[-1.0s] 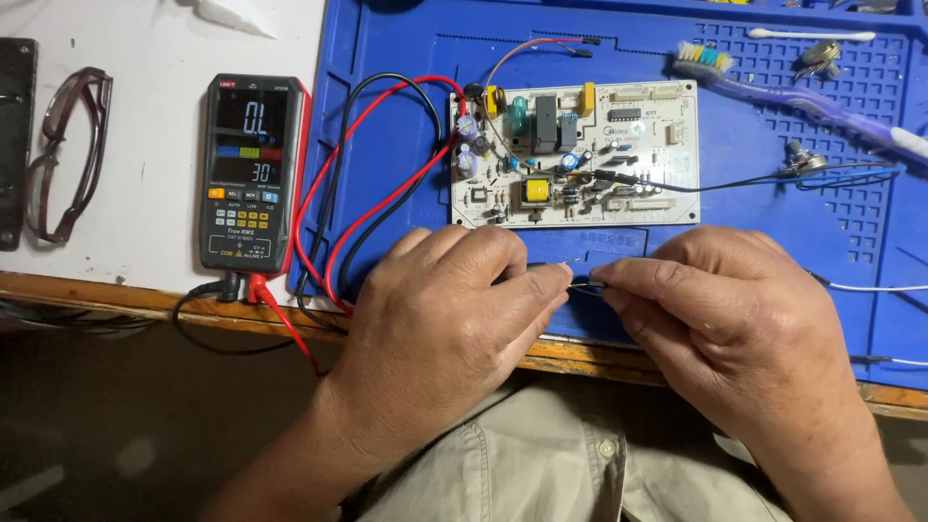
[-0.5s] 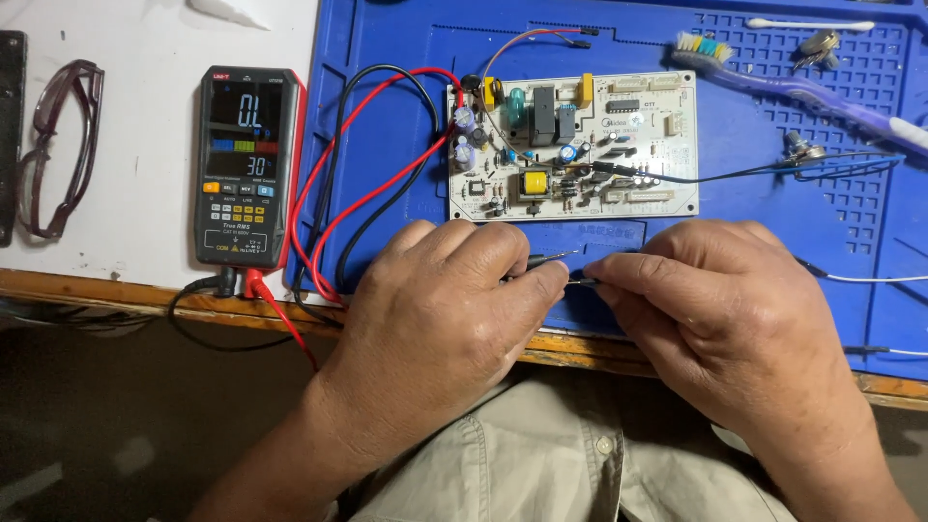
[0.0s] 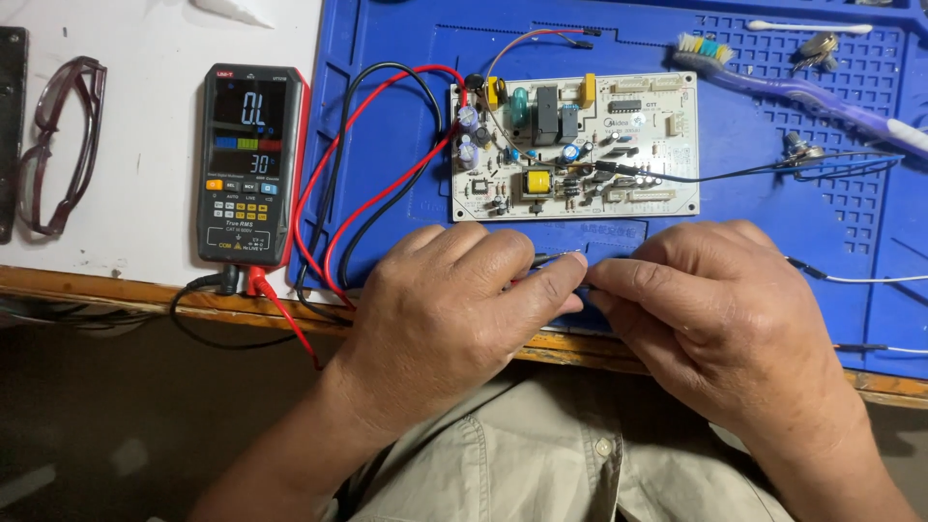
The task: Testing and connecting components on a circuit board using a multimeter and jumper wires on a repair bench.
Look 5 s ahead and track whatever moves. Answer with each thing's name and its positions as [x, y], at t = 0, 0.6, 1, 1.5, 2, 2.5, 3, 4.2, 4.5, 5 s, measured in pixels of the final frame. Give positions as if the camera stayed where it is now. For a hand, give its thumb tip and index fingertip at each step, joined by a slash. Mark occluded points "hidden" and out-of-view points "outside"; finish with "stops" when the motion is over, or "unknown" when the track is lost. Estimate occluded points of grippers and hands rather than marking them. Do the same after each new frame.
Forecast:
red multimeter probe: [549, 283] [519, 284] [519, 289] [520, 295] [520, 301] stops
orange jumper wire: [596, 284] [598, 287] [600, 289] [615, 298] [607, 309] [608, 309] [609, 310] [599, 312] stops
white jumper wire: hidden hidden hidden [623, 278] [576, 248] [573, 244] hidden [588, 261] [589, 264] [581, 264]
left hand: [585, 295]/[572, 261] [556, 268]/[568, 277] [563, 267]/[564, 281] [570, 282]/[562, 290] [554, 286]/[558, 304] [549, 285]/[555, 306] [536, 276]/[546, 312] [542, 279]/[543, 316] stops
right hand: [602, 293]/[596, 272] [602, 286]/[601, 275] [602, 291]/[612, 284] [636, 311]/[626, 247] [595, 254]/[593, 246] [595, 237]/[618, 261] [609, 240]/[608, 215] [610, 262]/[612, 254] [612, 263]/[606, 255] [607, 260]/[601, 255]

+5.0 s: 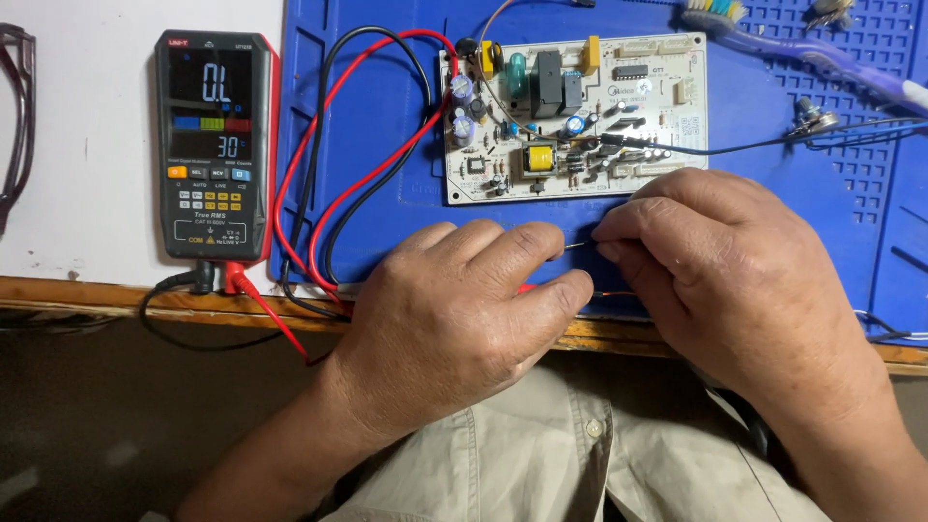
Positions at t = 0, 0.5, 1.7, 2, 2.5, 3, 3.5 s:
orange jumper wire: [618, 294] hidden hidden hidden [612, 316] [627, 322] [710, 361]
white jumper wire: [589, 244] hidden [588, 264] [593, 265] [654, 306] [644, 293] [742, 297]
left hand: [549, 262]/[550, 301] [574, 321]/[565, 305] [589, 323]/[553, 310] [564, 308]/[557, 314] [500, 320]/[541, 285] [502, 312]/[531, 272] [593, 294]/[606, 278]
right hand: [616, 238]/[610, 233] [615, 236]/[605, 223] [613, 273]/[619, 278] [614, 268]/[621, 272] outside outside outside

